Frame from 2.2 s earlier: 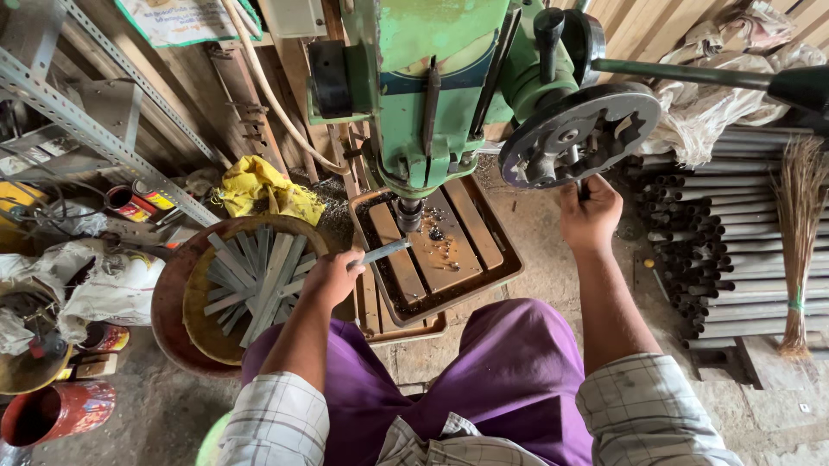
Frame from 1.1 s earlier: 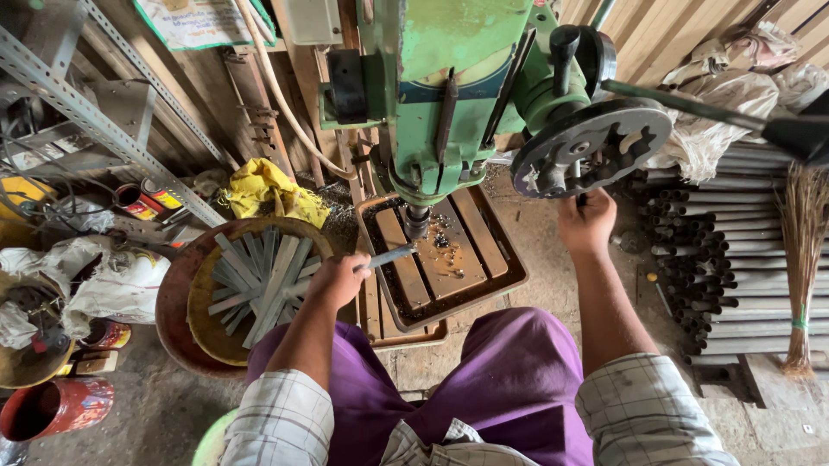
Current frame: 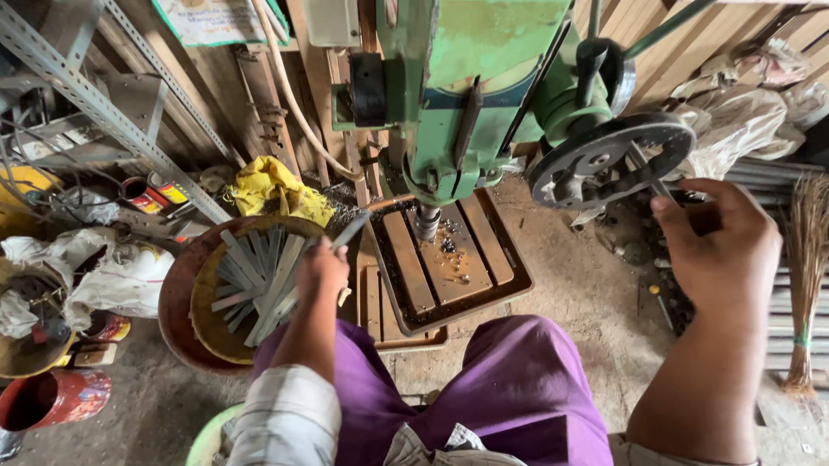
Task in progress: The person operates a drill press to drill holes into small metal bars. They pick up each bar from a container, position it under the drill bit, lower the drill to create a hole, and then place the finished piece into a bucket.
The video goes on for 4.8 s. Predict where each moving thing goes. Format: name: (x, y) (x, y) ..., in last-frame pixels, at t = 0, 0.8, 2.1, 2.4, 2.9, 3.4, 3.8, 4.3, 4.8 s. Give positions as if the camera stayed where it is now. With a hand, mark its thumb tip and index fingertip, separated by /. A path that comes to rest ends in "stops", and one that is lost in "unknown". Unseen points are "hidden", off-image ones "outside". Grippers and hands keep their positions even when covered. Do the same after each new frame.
flat grey metal bar: (342, 238) (186, 388) hidden hidden hidden hidden hidden hidden hidden
flat grey metal bar: hidden hidden hidden (315, 250) (379, 257) stops
left hand: (341, 247)/(337, 256) (198, 404)/(179, 401) (270, 302)/(263, 295) (295, 275)/(289, 262) (352, 269)/(353, 258) (354, 272)/(354, 262) stops
right hand: (672, 198)/(693, 195) (295, 356)/(290, 335) (277, 351)/(276, 344) (331, 333)/(323, 328) (762, 194)/(769, 184) (633, 203)/(625, 211) (618, 204)/(610, 209) (599, 205)/(607, 222) (600, 203)/(602, 223)

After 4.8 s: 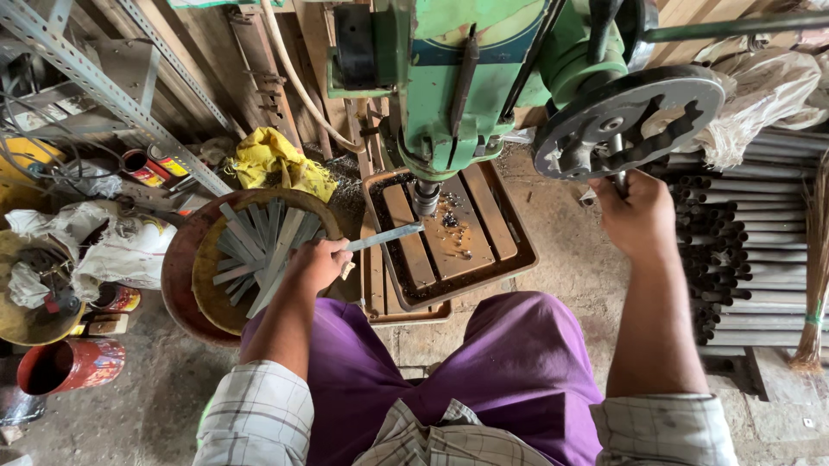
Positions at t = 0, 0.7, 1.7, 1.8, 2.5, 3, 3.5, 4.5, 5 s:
flat grey metal bar: (374, 239) (375, 238) (379, 237) (378, 238) (378, 238) (376, 236) (374, 235) (358, 227) (344, 207)
left hand: (349, 252)/(347, 242) (367, 248)/(366, 234) (369, 245)/(368, 236) (369, 245)/(368, 235) (370, 246)/(367, 239) (366, 245)/(366, 237) (362, 245)/(363, 236) (342, 236)/(347, 233) (347, 224)/(347, 221)
right hand: (601, 179)/(602, 200) (595, 167)/(601, 182) (592, 161)/(600, 162) (594, 161)/(600, 162) (578, 153)/(581, 153) (630, 189)/(637, 194) (623, 191)/(632, 198) (618, 188)/(625, 198) (621, 188)/(630, 203)

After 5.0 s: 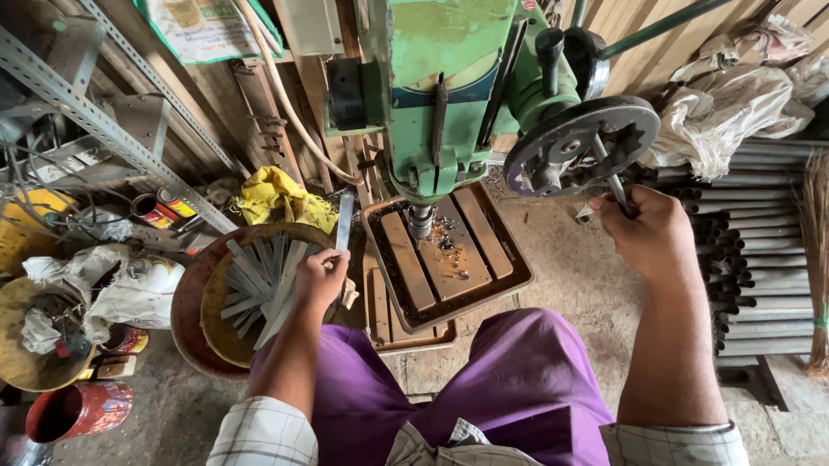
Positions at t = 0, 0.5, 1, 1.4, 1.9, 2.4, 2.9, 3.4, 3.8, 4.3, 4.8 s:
flat grey metal bar: (342, 238) (380, 266) (381, 267) (381, 266) (380, 266) (374, 267) (373, 266) (374, 268) (374, 265) (373, 267) (342, 272)
three-spoke drill press feed lever: (593, 62) (594, 65) (596, 67) (598, 68) (597, 72) (595, 71) (596, 74) (601, 76) (607, 75) (609, 75) (565, 66)
left hand: (346, 254)/(346, 251) (374, 273)/(376, 265) (376, 273)/(379, 265) (377, 273)/(379, 264) (374, 273)/(377, 263) (371, 275)/(369, 264) (370, 274)/(369, 265) (371, 275)/(368, 267) (370, 273)/(368, 266) (368, 272)/(369, 266) (347, 276)/(346, 265)
right hand: (596, 205)/(606, 218) (589, 207)/(601, 217) (586, 208)/(597, 216) (584, 207)/(591, 215) (572, 192)/(580, 202) (571, 189)/(577, 200) (572, 187)/(577, 197) (567, 187)/(575, 198) (568, 189)/(574, 199) (559, 195)/(569, 189) (661, 220)/(707, 209)

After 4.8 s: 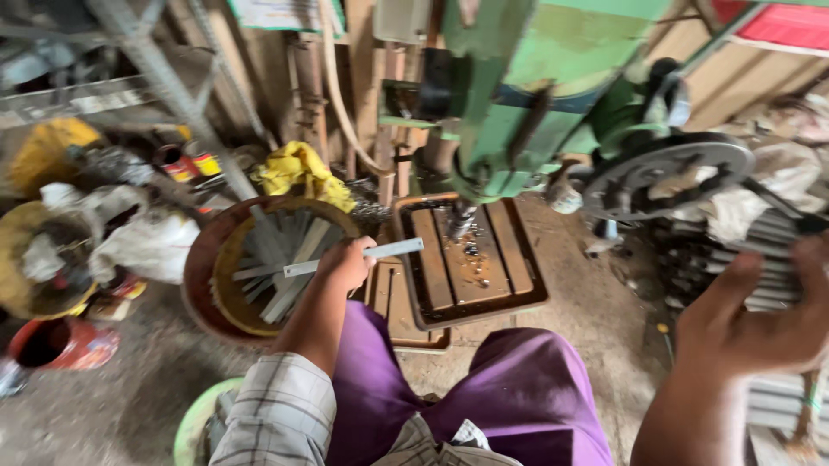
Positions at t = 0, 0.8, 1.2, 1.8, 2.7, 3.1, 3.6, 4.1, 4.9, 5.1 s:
flat grey metal bar: hidden hidden hidden (330, 228) (401, 256) stops
three-spoke drill press feed lever: (671, 93) hidden hidden hidden (683, 98) (679, 106) stops
left hand: (373, 259)/(373, 248) (183, 366)/(172, 359) (296, 278)/(295, 278) (308, 250)/(310, 237) (386, 260)/(387, 254) (386, 259)/(388, 255) (385, 259)/(387, 254) (385, 258)/(387, 253) (386, 260)/(387, 252) (391, 263)/(391, 249)
right hand: (737, 254)/(786, 250) (296, 320)/(296, 307) (304, 318)/(302, 306) (333, 321)/(326, 303) (681, 236)/(674, 227) (644, 236)/(634, 235) (628, 228)/(625, 237) (627, 227)/(629, 242) (623, 222)/(622, 243) (620, 220)/(618, 245)

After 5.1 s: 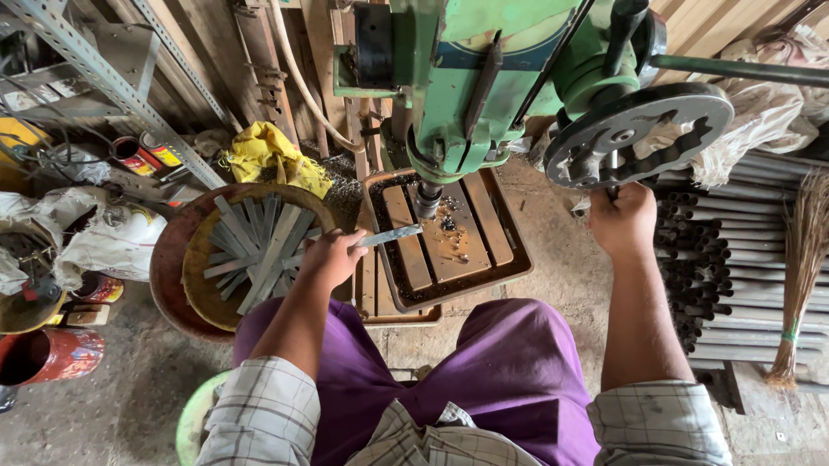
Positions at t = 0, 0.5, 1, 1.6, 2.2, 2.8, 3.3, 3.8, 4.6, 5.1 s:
flat grey metal bar: (373, 239) (373, 240) (373, 241) (373, 240) (369, 239) (345, 231) (326, 224) (392, 280) (362, 220) (379, 238)
three-spoke drill press feed lever: (650, 54) (648, 55) (652, 55) (654, 56) (645, 44) (645, 45) (644, 42) (649, 43) (660, 35) (650, 47)
left hand: (364, 249)/(363, 234) (364, 248)/(365, 235) (364, 249)/(365, 236) (363, 247)/(364, 236) (362, 245)/(361, 233) (333, 246)/(340, 244) (333, 227)/(336, 223) (393, 287)/(375, 284) (354, 233)/(352, 236) (375, 246)/(373, 233)
right hand: (596, 183)/(595, 210) (598, 179)/(599, 196) (596, 178)/(598, 194) (593, 178)/(596, 201) (609, 196)/(616, 201) (612, 200)/(619, 203) (633, 204)/(632, 199) (634, 200)/(639, 198) (633, 200)/(638, 199) (609, 205)/(614, 204)

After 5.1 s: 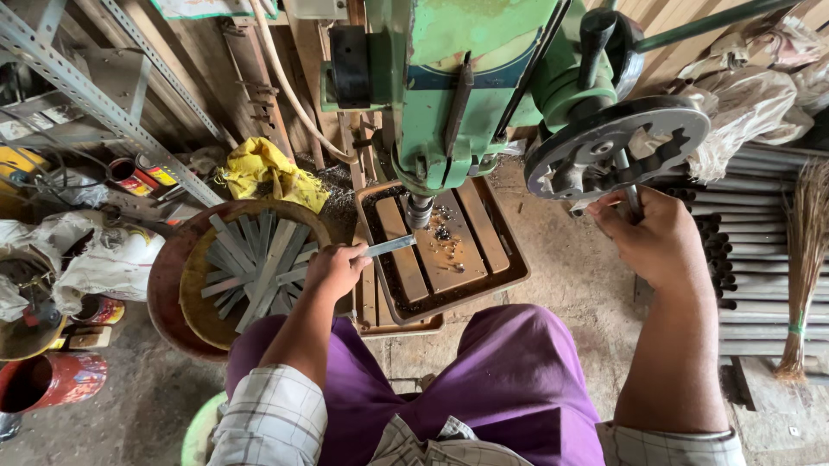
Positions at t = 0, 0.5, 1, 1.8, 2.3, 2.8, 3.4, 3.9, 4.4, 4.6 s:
flat grey metal bar: (373, 250) (372, 250) (373, 250) (371, 253) (371, 252) (370, 253) (371, 254) (370, 251) (313, 255) (237, 310)
three-spoke drill press feed lever: (628, 52) (633, 52) (633, 60) (631, 59) (632, 60) (633, 60) (641, 69) (622, 49) (613, 42) hidden
left hand: (368, 257)/(366, 245) (369, 257)/(365, 245) (367, 258)/(365, 249) (368, 260)/(365, 248) (368, 259)/(365, 247) (369, 260)/(364, 248) (369, 263)/(365, 257) (368, 260)/(365, 256) (323, 258)/(318, 253) (238, 327)/(227, 320)
right hand: (596, 210)/(602, 209) (586, 206)/(599, 209) (575, 193)/(591, 210) (585, 184)/(593, 200) (587, 183)/(590, 200) (586, 183)/(590, 201) (567, 179)/(575, 168) (634, 204)/(654, 193) (590, 232)/(595, 229) (368, 284)/(365, 267)

